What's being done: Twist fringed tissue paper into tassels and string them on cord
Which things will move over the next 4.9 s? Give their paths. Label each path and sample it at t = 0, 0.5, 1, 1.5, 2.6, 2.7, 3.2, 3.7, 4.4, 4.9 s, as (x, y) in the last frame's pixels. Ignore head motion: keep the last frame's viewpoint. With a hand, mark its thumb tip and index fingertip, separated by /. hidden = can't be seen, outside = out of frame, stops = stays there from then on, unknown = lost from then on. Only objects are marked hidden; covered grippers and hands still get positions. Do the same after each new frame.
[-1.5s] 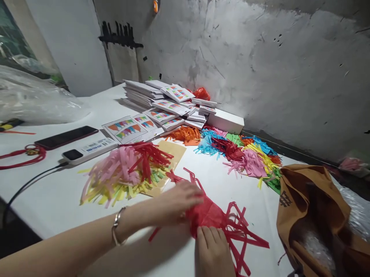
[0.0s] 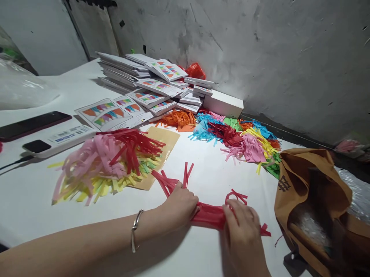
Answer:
red fringed tissue sheet: (208, 216) (206, 221) (200, 228) (200, 226) (198, 233) (198, 234) (200, 238) (198, 235) (194, 237) (200, 236)
left hand: (196, 204)/(189, 212) (198, 220)/(195, 225) (184, 223)/(182, 230) (183, 217)/(180, 222) (187, 229)/(184, 238) (187, 229)/(184, 238) (184, 231)/(182, 242) (184, 226)/(181, 233) (189, 233)/(186, 240) (188, 230)/(186, 236)
right hand: (227, 219)/(220, 207) (218, 234)/(207, 225) (216, 226)/(212, 237) (218, 218)/(213, 220) (212, 243)/(203, 239) (212, 243)/(203, 240) (219, 248)/(207, 242) (215, 230)/(213, 240) (207, 237)/(198, 245) (215, 233)/(211, 242)

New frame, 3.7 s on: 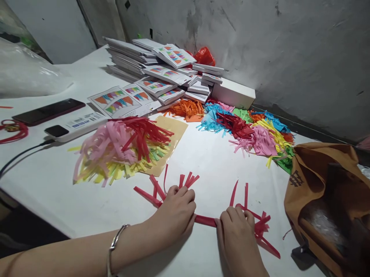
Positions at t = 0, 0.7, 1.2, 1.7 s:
left hand: (192, 211)/(189, 217) (197, 219)/(194, 224) (196, 215)/(194, 221) (199, 218)/(198, 223)
right hand: (223, 217)/(220, 227) (215, 224)/(205, 230) (222, 220)/(218, 228) (215, 222)/(209, 228)

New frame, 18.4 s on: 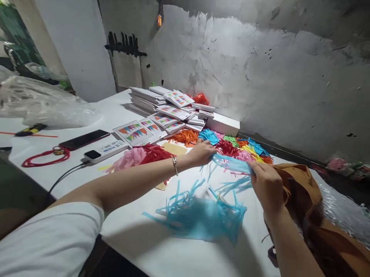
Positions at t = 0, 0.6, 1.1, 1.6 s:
light blue fringed tissue sheet: (199, 219) (199, 219) (208, 218) (206, 225)
light blue fringed tissue sheet: (231, 164) (212, 185) stops
left hand: (209, 158)/(211, 159) (191, 226)/(206, 208) (189, 253)/(198, 250) (196, 250)/(208, 243)
right hand: (249, 172)/(243, 165) (221, 209)/(209, 197) (247, 207)/(244, 206) (246, 207)/(245, 207)

